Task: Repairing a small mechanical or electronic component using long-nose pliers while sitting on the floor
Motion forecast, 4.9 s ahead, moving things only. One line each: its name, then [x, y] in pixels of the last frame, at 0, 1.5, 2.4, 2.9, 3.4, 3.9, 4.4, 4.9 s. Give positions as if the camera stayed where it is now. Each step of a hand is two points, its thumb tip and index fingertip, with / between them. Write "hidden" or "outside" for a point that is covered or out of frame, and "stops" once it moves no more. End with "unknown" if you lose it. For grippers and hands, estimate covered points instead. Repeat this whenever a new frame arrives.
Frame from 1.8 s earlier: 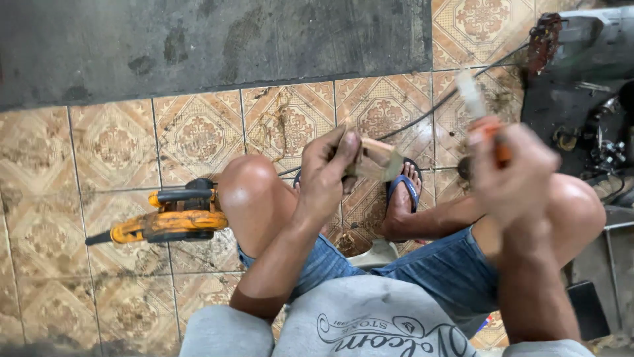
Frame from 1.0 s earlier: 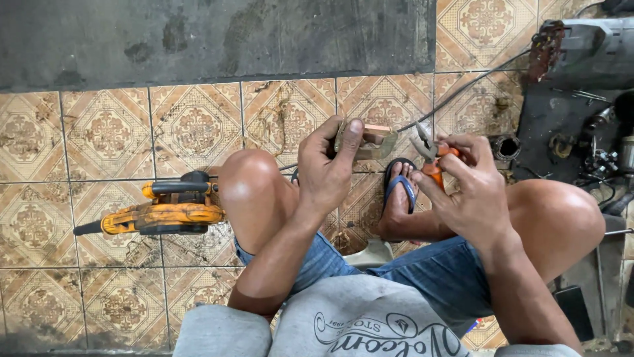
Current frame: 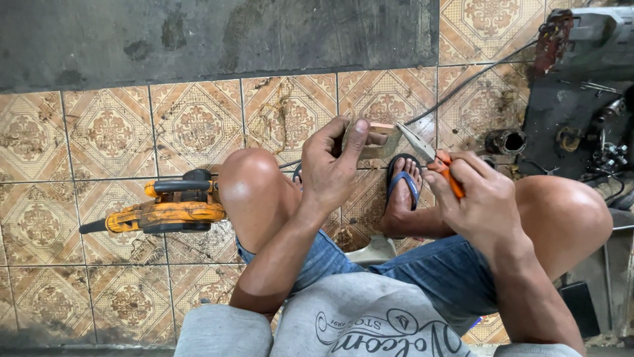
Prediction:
orange-handled long-nose pliers: [437, 162] [430, 171] [447, 152] [483, 143] [473, 148] [474, 149] [466, 155] [470, 140]
tape-wrapped copper coil assembly: [371, 139] [379, 143] [377, 143] [420, 179] [414, 188] [422, 190] [445, 197] [410, 175]
left hand: [365, 121]/[371, 142] [358, 120]/[375, 125] [352, 124]/[370, 138] [412, 157]/[426, 114] [436, 150]/[440, 156] [434, 157]/[427, 168] [442, 179]/[460, 146] [397, 170]/[402, 155]
right hand: [427, 171]/[443, 182] [443, 166]/[431, 189] [442, 172]/[427, 160] [447, 173]/[455, 152] [439, 175]/[448, 169] [438, 171]/[448, 168] [447, 179]/[440, 163] [455, 147]/[446, 140]

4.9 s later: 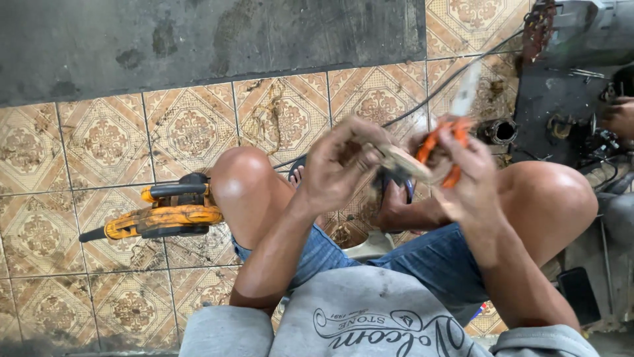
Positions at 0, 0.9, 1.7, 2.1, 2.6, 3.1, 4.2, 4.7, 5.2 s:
orange-handled long-nose pliers: [453, 127] [390, 179] [399, 172] [399, 171] [405, 172] [409, 170] [412, 172] [448, 142] [462, 134]
tape-wrapped copper coil assembly: [394, 164] [361, 141] [361, 135] [370, 141] [371, 146] [371, 148] [355, 129] [386, 148] [399, 154]
left hand: [378, 157]/[384, 143] [347, 122]/[359, 115] [354, 115]/[356, 120] [364, 120]/[365, 122] [367, 127]/[370, 130] [367, 132]/[369, 140] [346, 116]/[349, 110] [374, 125]/[386, 120] [417, 155]/[401, 135]
right hand: [439, 135]/[430, 129] [407, 174]/[404, 208] [411, 182]/[410, 206] [400, 177]/[397, 201] [392, 197]/[402, 205] [399, 183]/[426, 194] [409, 181]/[420, 188] [413, 174]/[427, 177] [428, 148]/[428, 153]

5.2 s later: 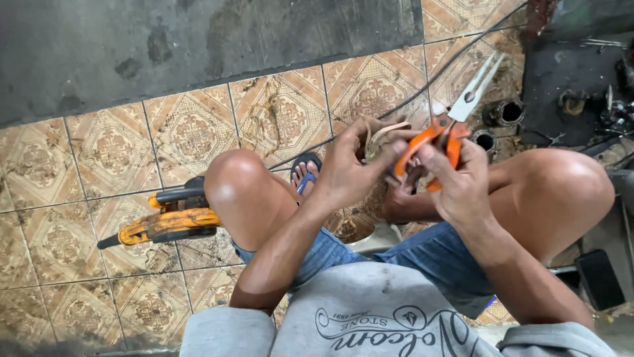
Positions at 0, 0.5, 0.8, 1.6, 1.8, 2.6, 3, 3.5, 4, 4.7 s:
orange-handled long-nose pliers: [452, 123] [411, 155] [404, 161] [406, 160] [405, 160] [412, 159] [409, 152] [422, 164] [411, 179] [408, 151]
tape-wrapped copper coil assembly: [388, 149] [353, 125] [353, 129] [374, 135] [370, 133] [351, 129] [353, 127] [368, 138] [371, 152] [358, 125]
left hand: [405, 149]/[389, 129] [353, 111]/[353, 124] [367, 121]/[355, 131] [382, 159]/[381, 140] [376, 156]/[376, 138] [351, 121]/[343, 118] [360, 116]/[355, 118] [365, 110]/[361, 131] [369, 115]/[364, 144] [340, 105]/[353, 124]
right hand: [418, 140]/[418, 145] [423, 163]/[419, 182] [406, 172]/[399, 174] [400, 170]/[411, 178] [402, 170]/[408, 180] [399, 170]/[422, 172] [395, 164]/[400, 135] [402, 167]/[409, 151] [388, 190]/[399, 184] [399, 159]/[398, 167]

